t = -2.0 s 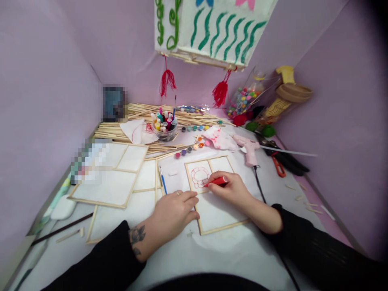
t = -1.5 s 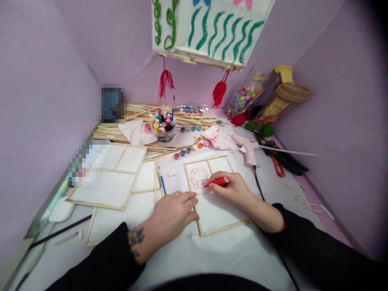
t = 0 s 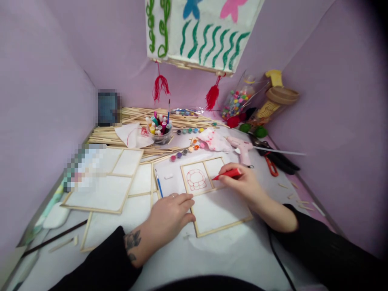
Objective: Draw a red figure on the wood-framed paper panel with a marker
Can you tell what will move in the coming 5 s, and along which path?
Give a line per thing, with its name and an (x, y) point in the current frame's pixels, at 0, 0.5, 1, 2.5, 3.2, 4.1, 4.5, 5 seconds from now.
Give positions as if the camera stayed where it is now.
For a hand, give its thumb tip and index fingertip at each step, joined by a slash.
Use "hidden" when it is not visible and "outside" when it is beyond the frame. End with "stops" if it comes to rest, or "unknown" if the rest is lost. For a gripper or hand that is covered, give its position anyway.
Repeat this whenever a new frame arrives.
red marker: (228, 175) (219, 179) (220, 177) (219, 177) (221, 179) (221, 178) stops
right hand: (221, 177)/(221, 175) (213, 180)/(210, 179) (214, 180)/(212, 179) (213, 180)/(212, 180) (214, 182)/(214, 182) (215, 181)/(213, 180) stops

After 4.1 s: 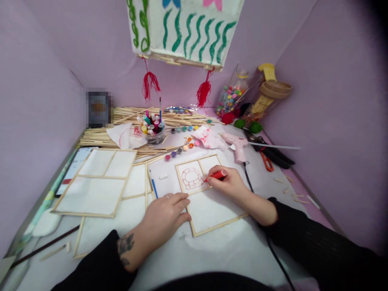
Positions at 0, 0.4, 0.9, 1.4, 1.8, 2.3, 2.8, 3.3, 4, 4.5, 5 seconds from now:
red marker: (216, 175) (214, 174) (213, 174) (215, 175) (214, 174) (212, 175) (214, 175) (215, 174) (213, 178) (212, 176) (207, 180)
right hand: (210, 179)/(208, 179) (208, 177)/(207, 176) (208, 178)/(207, 177) (210, 179)/(209, 179) (208, 177)/(207, 176) (207, 179)/(205, 178) (207, 178)/(205, 177) (208, 177)/(207, 176) (207, 181)/(206, 181) (206, 180)/(205, 179) (202, 183)/(199, 181)

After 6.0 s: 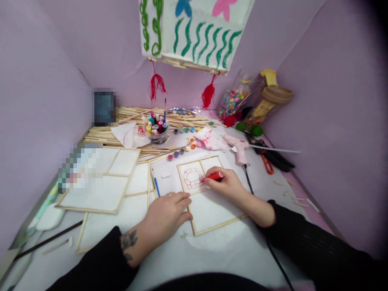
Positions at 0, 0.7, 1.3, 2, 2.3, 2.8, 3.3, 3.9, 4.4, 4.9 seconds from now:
red marker: (212, 176) (233, 164) (200, 185) (212, 177) (237, 155) (223, 164) (221, 164) (218, 165) (222, 165) (227, 169)
right hand: (205, 180)/(205, 179) (223, 165)/(222, 163) (198, 189)/(195, 186) (208, 178)/(208, 176) (229, 156)/(231, 153) (217, 165)/(217, 163) (215, 164)/(217, 166) (213, 168)/(213, 165) (215, 164)/(218, 167) unknown

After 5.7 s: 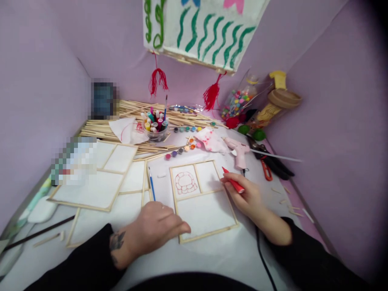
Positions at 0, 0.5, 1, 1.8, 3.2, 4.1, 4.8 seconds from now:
red marker: (233, 181) (231, 180) (233, 182) (206, 180) stops
left hand: (187, 226)/(177, 226) (184, 216)/(184, 215) (190, 230)/(173, 229) (176, 204)/(180, 205) stops
right hand: (228, 184)/(224, 177) (227, 184)/(222, 176) (228, 184)/(224, 177) (201, 182)/(200, 181) (201, 181)/(201, 182) stops

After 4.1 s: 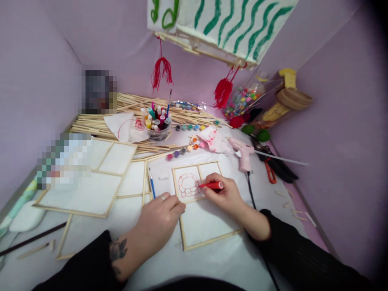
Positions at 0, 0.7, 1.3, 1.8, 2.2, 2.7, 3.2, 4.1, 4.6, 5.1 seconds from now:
red marker: (211, 185) (212, 184) (210, 183) (211, 183) (211, 183) (211, 183) (211, 182) (241, 171) (227, 177) (227, 177)
thin blue paintbrush: (152, 184) (152, 184) (152, 184) (152, 184) (152, 184) (152, 184) (152, 184) (155, 204) (154, 204) (160, 204)
left hand: (180, 208)/(183, 210) (180, 208)/(183, 210) (180, 208)/(182, 210) (180, 208)/(182, 210) (181, 208)/(182, 211) (180, 208)/(182, 211) (180, 208)/(182, 211) (153, 199)/(155, 201) (155, 189)/(153, 198) (165, 200)/(161, 204)
right hand: (205, 187)/(206, 188) (206, 187)/(206, 187) (205, 185)/(205, 184) (206, 185)/(206, 184) (206, 185)/(206, 185) (205, 186)/(206, 187) (205, 185)/(205, 184) (238, 180)/(231, 171) (235, 184)/(231, 175) (239, 182)/(235, 177)

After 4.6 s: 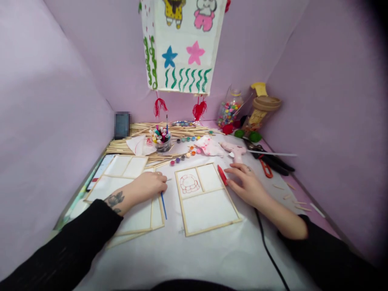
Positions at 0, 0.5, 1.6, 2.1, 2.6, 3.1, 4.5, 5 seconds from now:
thin blue paintbrush: (163, 202) (169, 202) (243, 152) (229, 153) (177, 199) (177, 183) hidden hidden
left hand: (162, 187)/(161, 194) (170, 195)/(167, 199) (180, 194)/(181, 199) (171, 196)/(179, 196) (180, 196)/(177, 209) (168, 189)/(173, 191) unknown
right hand: (229, 180)/(224, 173) (231, 177)/(227, 174) (218, 150)/(215, 149) (218, 152)/(218, 156) (188, 195)/(170, 183) (221, 178)/(222, 177) unknown

